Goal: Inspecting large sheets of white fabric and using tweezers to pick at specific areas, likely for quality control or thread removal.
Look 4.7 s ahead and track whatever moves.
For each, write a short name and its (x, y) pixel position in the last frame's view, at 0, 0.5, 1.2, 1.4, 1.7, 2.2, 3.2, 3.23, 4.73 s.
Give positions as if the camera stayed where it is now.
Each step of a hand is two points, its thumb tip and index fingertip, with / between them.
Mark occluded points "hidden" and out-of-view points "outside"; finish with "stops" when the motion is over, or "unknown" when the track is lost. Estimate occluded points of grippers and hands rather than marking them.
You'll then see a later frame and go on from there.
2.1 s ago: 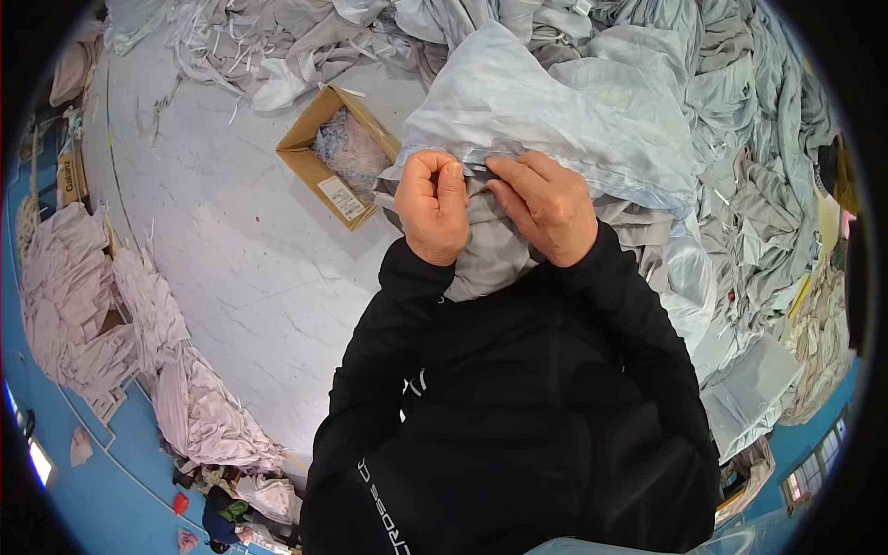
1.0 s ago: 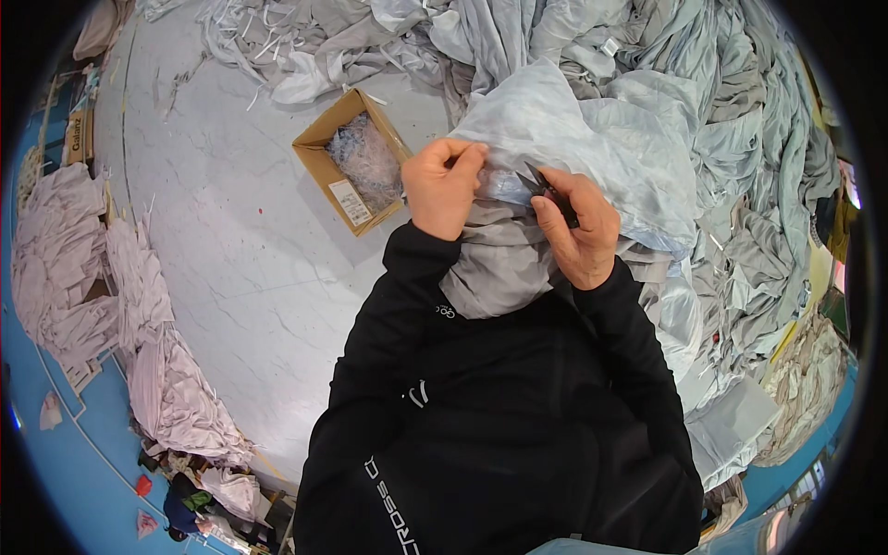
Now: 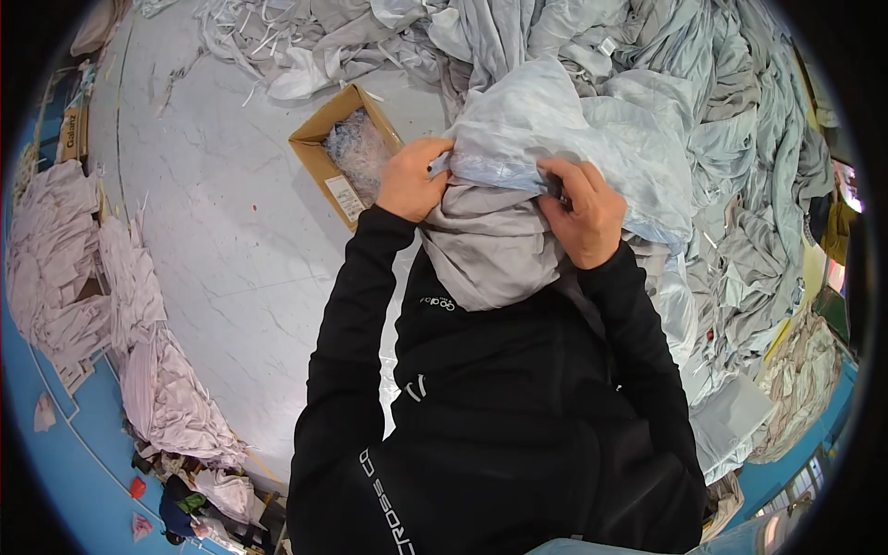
grey and pale blue fabric sheet: (513, 187) (535, 179) (615, 187) (661, 172) (765, 448) (520, 206) (528, 221) (528, 221) (525, 229)
small black thread snips: (554, 185) (647, 200) (789, 208) hidden hidden (632, 158) (566, 144) (564, 144) (560, 163)
left hand: (448, 170)/(452, 142) (424, 122)/(429, 109) (533, 100)/(542, 78) outside (267, 546)/(208, 450) (401, 153)/(401, 143) (509, 144)/(504, 147) (509, 139)/(505, 143) (522, 135)/(514, 138)
right hand: (546, 197)/(548, 161) (627, 193)/(633, 179) (759, 166)/(764, 167) (832, 188)/(833, 183) unknown

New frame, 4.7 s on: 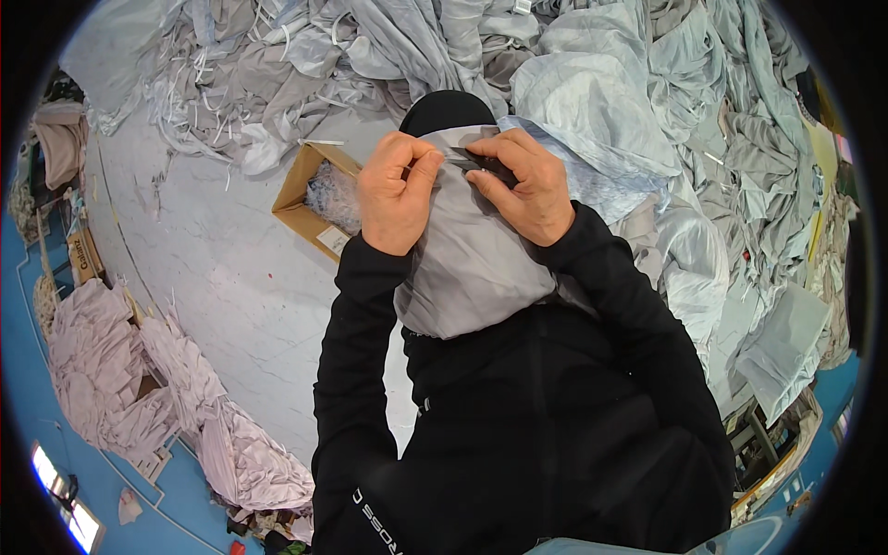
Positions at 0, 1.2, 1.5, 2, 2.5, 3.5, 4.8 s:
small black thread snips: (488, 164) (493, 159) (471, 165) (466, 166) (516, 133) (507, 118) (507, 126)
left hand: (438, 154)/(431, 161) (419, 157)/(419, 165) (402, 152)/(402, 163) (404, 158)/(405, 166) (348, 183)/(329, 167) (450, 162)/(438, 159) (422, 157)/(408, 162)
right hand: (478, 175)/(478, 148) (478, 165)/(477, 146) (471, 174)/(467, 154) (463, 173)/(458, 155) (494, 141)/(501, 116) (488, 120)/(500, 123) (483, 126)/(491, 129)

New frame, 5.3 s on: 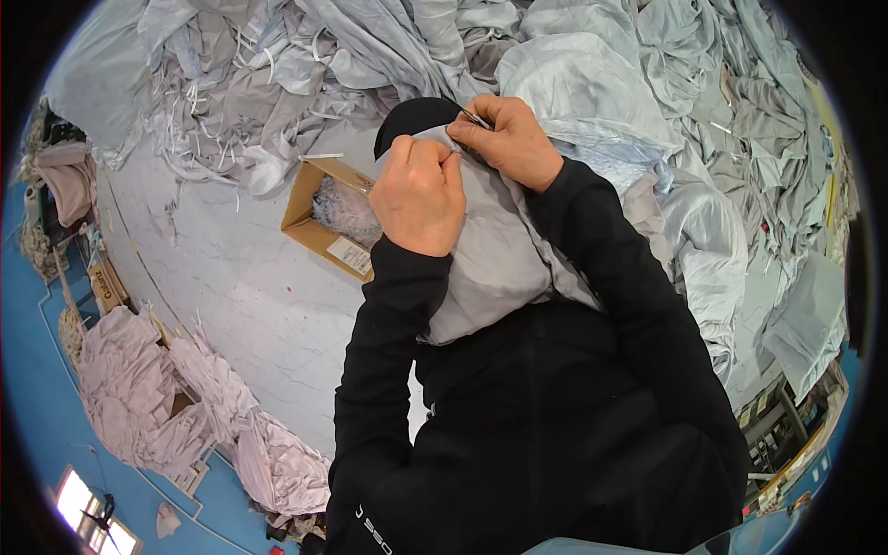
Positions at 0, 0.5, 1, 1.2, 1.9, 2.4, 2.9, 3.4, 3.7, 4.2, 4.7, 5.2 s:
grey and pale blue fabric sheet: (493, 243) (485, 243) (487, 246) (487, 246) (482, 255) (481, 255) (459, 243) (454, 247) (457, 246) (454, 249) stops
small black thread snips: (475, 121) (471, 123) (468, 124) (469, 124) (470, 168) (457, 169) (465, 153) (445, 142) (447, 141) (439, 151) (443, 153) (437, 165)
left hand: (455, 161)/(442, 161) (434, 166)/(422, 173) (463, 171)/(440, 150) (458, 163)/(440, 156) (426, 159)/(421, 167) (421, 159)/(423, 168) (357, 172)/(361, 179) (405, 188)/(386, 175) (415, 174)/(398, 176) (402, 172)/(400, 176) (395, 184)/(389, 184) (407, 175)/(404, 182)
right hand: (452, 128)/(461, 133) (448, 132)/(458, 136) (449, 133)/(456, 138) (449, 133)/(456, 137) (475, 181)/(474, 150) (470, 184)/(467, 159) (476, 170)/(473, 144) (446, 154)/(445, 137) (443, 151)/(443, 135) (438, 166)/(436, 141) (445, 169)/(443, 144) (441, 177)/(437, 149)

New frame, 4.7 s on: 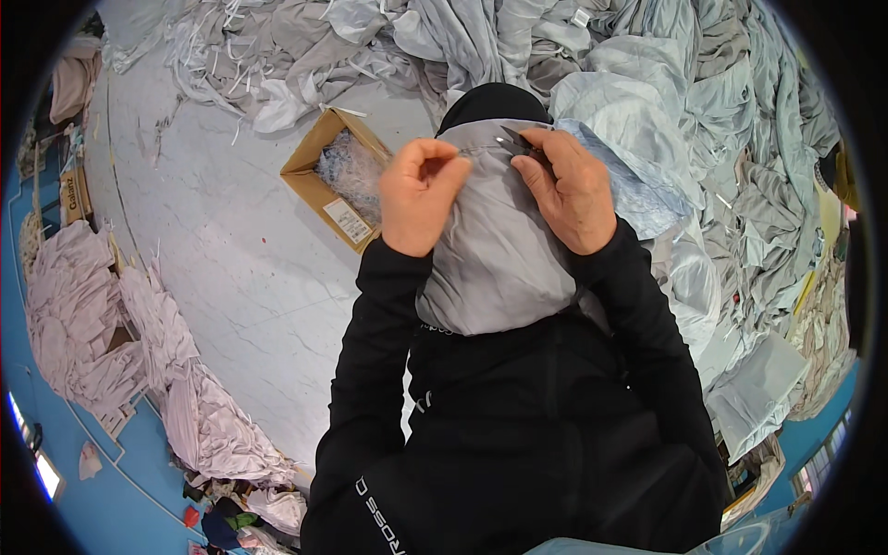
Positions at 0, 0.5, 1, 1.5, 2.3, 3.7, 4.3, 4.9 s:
grey and pale blue fabric sheet: (497, 243) (497, 243) (496, 246) (494, 240) (522, 236) (516, 242) stops
small black thread snips: (524, 146) (517, 155) (499, 164) (522, 142) (569, 128) (528, 151) (530, 141) (540, 140)
left hand: (460, 158)/(450, 156) (471, 154)/(463, 159) (466, 152)/(461, 158) (426, 153)/(419, 155) (505, 165)/(488, 141) (506, 166)/(486, 135) (505, 166)/(485, 137) (490, 148)/(494, 143)
right hand: (521, 162)/(528, 138) (515, 167)/(523, 140) (505, 179)/(502, 153) (521, 160)/(524, 137) (553, 135)/(562, 119) (537, 164)/(531, 133) (530, 156)/(529, 127) (531, 153)/(535, 123)

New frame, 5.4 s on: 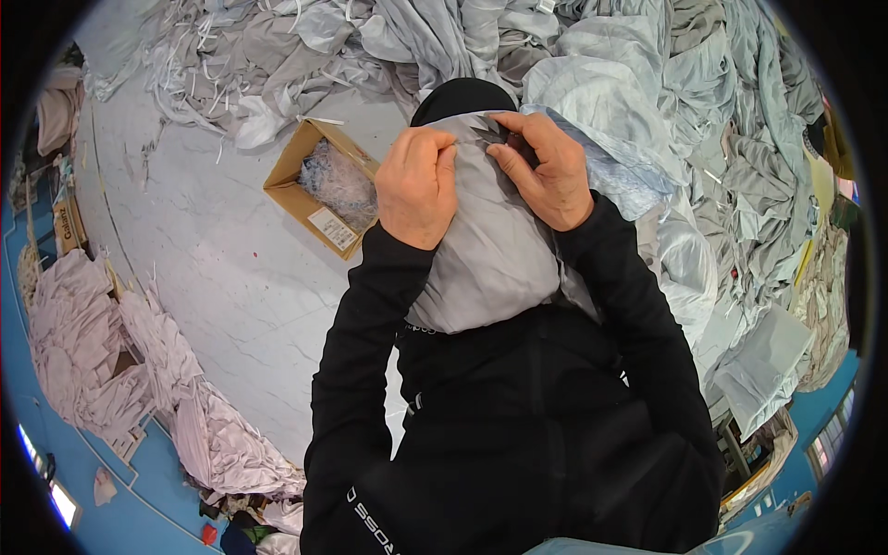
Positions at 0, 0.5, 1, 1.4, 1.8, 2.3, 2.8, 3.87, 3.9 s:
grey and pale blue fabric sheet: (493, 236) (488, 237) (488, 237) (489, 239) (483, 244) (481, 249) (480, 251) (476, 227) (479, 226)
small black thread snips: (505, 135) (497, 141) (499, 140) (492, 146) (471, 154) (457, 156) (448, 158) (534, 126) (535, 128)
left hand: (446, 150)/(443, 141) (432, 147)/(432, 142) (451, 148)/(449, 141) (430, 151)/(430, 148) (427, 156)/(427, 154) (430, 159)/(425, 156) (429, 160)/(425, 160) (391, 174)/(371, 152) (409, 172)/(389, 148)
right hand: (498, 149)/(497, 117) (491, 157)/(490, 124) (493, 155)/(492, 124) (490, 160)/(486, 128) (481, 168)/(474, 136) (476, 173)/(464, 140) (475, 172)/(461, 144) (520, 124)/(530, 106) (518, 125)/(527, 109)

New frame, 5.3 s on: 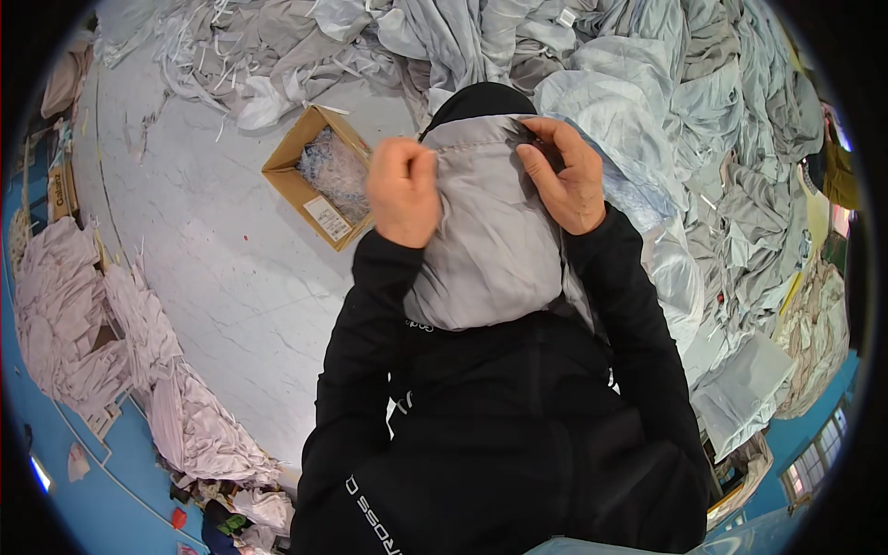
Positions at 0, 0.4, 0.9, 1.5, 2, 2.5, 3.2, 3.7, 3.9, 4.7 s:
grey and pale blue fabric sheet: (491, 229) (473, 226) (512, 222) (511, 242) (505, 244) (501, 245) (503, 248) (503, 247) (503, 247) (481, 229)
small black thread snips: (537, 140) (551, 127) (626, 137) (529, 153) (535, 155) (513, 163) (512, 164) (502, 160) (502, 159) (572, 146)
left hand: (434, 159)/(424, 159) (380, 190)/(351, 167) (488, 194)/(456, 144) (503, 201)/(463, 135) (475, 164)/(475, 152) (462, 158)/(459, 160) (459, 157)/(461, 158) (460, 157)/(459, 159) (460, 157)/(459, 159) (405, 158)/(391, 155)
right hand: (524, 151)/(529, 126) (527, 145)/(540, 119) (599, 142)/(608, 149) (509, 157)/(524, 136) (513, 160)/(521, 147) (510, 180)/(509, 147) (514, 177)/(514, 145) (510, 171)/(509, 145) (510, 170)/(508, 145) (534, 155)/(545, 129)

